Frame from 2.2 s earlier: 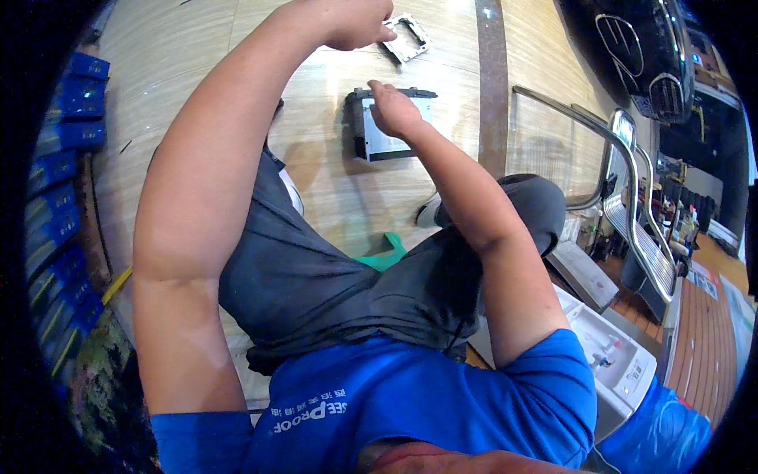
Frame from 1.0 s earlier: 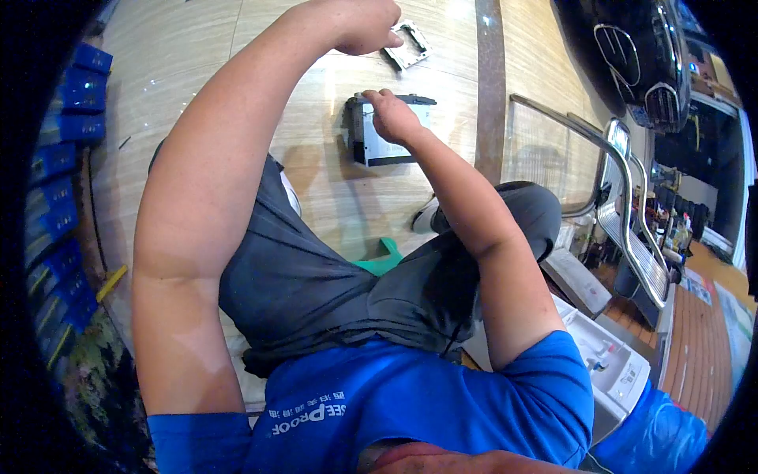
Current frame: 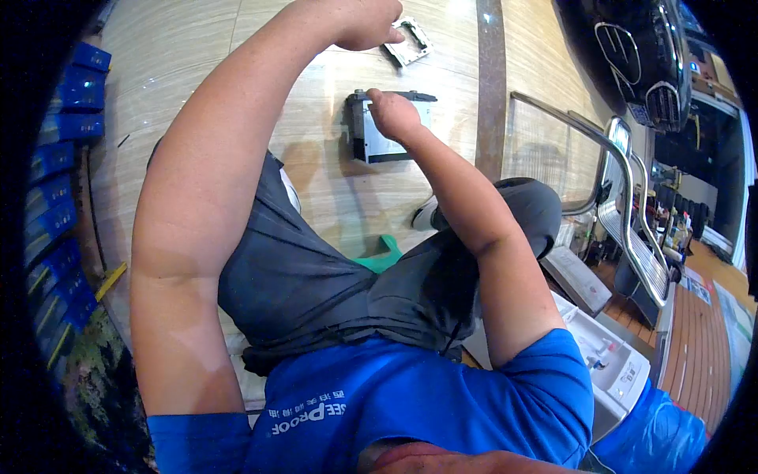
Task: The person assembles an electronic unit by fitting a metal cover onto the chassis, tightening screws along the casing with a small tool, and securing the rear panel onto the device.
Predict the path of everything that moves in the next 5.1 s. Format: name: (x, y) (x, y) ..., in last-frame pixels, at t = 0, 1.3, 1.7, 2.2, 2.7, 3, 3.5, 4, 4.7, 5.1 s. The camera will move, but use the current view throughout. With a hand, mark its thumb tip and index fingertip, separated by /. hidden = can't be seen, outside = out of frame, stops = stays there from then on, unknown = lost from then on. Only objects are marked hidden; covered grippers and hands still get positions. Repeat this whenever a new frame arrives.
metal car stereo unit: (388, 126) (388, 126) (388, 126) (395, 125) (399, 143) (393, 147) (401, 138) (404, 138) (403, 138) (409, 144)
small thin stick tool: hidden (448, 134) hidden hidden hidden hidden hidden hidden hidden (466, 127)
left hand: (394, 40)/(372, 29) (388, 56)/(383, 36) (369, 121)/(351, 111) (381, 132)/(370, 135) (384, 121)/(378, 128) (377, 121)/(362, 119) (382, 131)/(358, 108) (384, 133)/(363, 107) (382, 137)/(364, 109) (385, 137)/(372, 109)
right hand: (379, 110)/(373, 99) (444, 145)/(444, 147) (422, 150)/(421, 156) (419, 158)/(413, 158) (432, 145)/(426, 137) (431, 130)/(433, 133) (451, 125)/(444, 134) (442, 153)/(441, 155) (435, 145)/(432, 146) (461, 141)/(457, 135)

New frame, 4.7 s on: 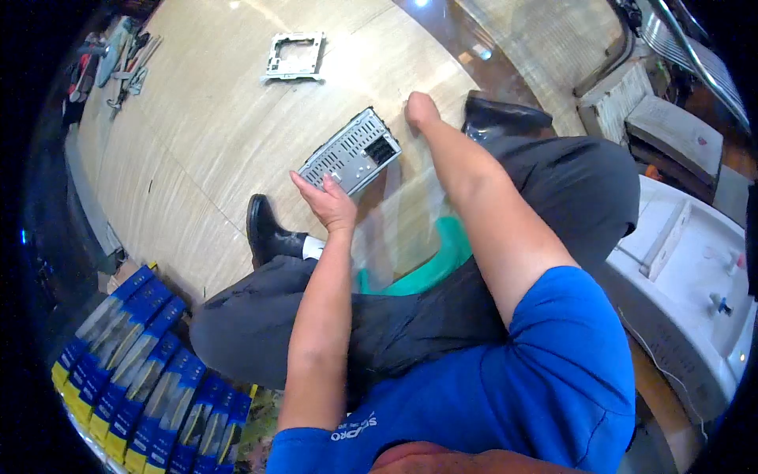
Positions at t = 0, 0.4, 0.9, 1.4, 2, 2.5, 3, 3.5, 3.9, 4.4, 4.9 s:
metal car stereo unit: (348, 155) (352, 159) (354, 166) (351, 172) (351, 169) (350, 177) (353, 167) stops
small thin stick tool: hidden (399, 80) (345, 132) (306, 153) (319, 136) (335, 142) (344, 103) (367, 118) (354, 144) (353, 144) (352, 113)
left hand: (327, 175)/(290, 174) (328, 176)/(293, 169) (324, 185)/(310, 161) (337, 183)/(324, 161) (342, 160)/(335, 144) (348, 153)/(346, 141) (334, 156)/(328, 141) (320, 162)/(314, 146) (326, 172)/(317, 155) (334, 186)/(319, 158) (336, 203)/(315, 158)
right hand: (411, 107)/(412, 108) (407, 98)/(401, 94) (363, 158)/(367, 149) (337, 153)/(328, 152) (348, 142)/(342, 139) (353, 146)/(354, 141) (369, 122)/(364, 119) (387, 130)/(384, 128) (373, 152)/(373, 148) (365, 149)/(370, 144) (365, 124)/(369, 119)

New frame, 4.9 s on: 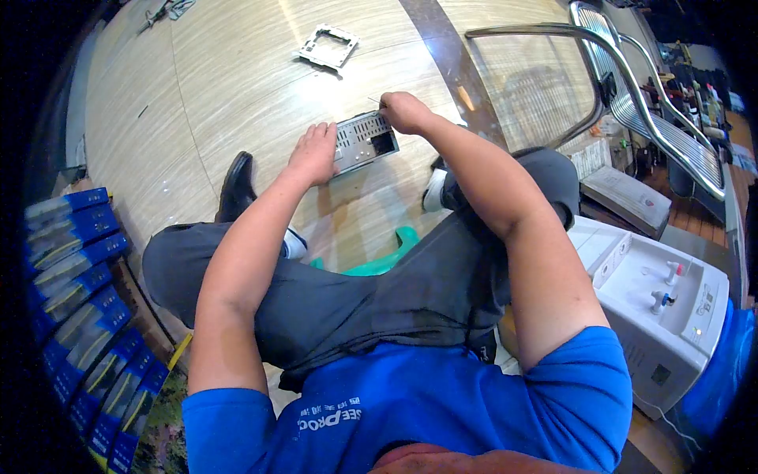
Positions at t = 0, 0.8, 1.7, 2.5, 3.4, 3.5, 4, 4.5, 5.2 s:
small thin stick tool: (374, 101) (369, 103) (364, 109) (349, 127) (345, 134) (344, 134) (346, 126) (345, 129) (363, 112)
left hand: (333, 169)/(331, 124) (328, 157)/(329, 139) (333, 171)/(331, 127) (348, 151)/(340, 125) (343, 141)/(344, 138) (344, 141)/(347, 137) (342, 142)/(345, 141) (339, 147)/(338, 144) (345, 145)/(341, 140)
right hand: (382, 112)/(385, 111) (383, 114)/(385, 113) (382, 113)/(382, 110) (356, 128)/(361, 127) (344, 137)/(348, 139) (346, 137)/(350, 137) (347, 142)/(350, 133) (342, 143)/(346, 135) (340, 144)/(350, 140)

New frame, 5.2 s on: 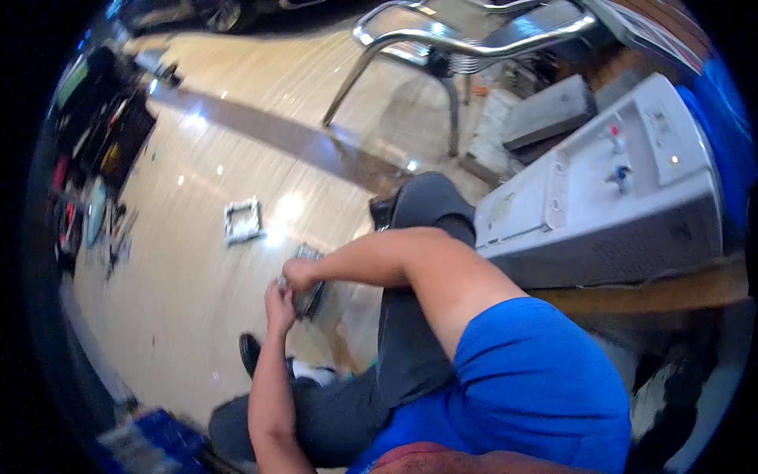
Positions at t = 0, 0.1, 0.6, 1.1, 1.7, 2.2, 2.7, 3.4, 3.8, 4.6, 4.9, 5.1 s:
small thin stick tool: (286, 259) (286, 256) (288, 242) (287, 246) (286, 251) (286, 254) (289, 247) (283, 255) hidden hidden hidden hidden
left hand: (291, 290)/(287, 288) (292, 290)/(284, 285) (305, 310)/(275, 280) (303, 312)/(275, 280) (301, 310)/(276, 280) (303, 310)/(275, 280) (298, 308)/(276, 280) (295, 308)/(276, 281) (302, 310)/(275, 280) stops
right hand: (289, 290)/(295, 282) (290, 293)/(294, 284) (295, 250)/(298, 246) (294, 251)/(297, 247) stops

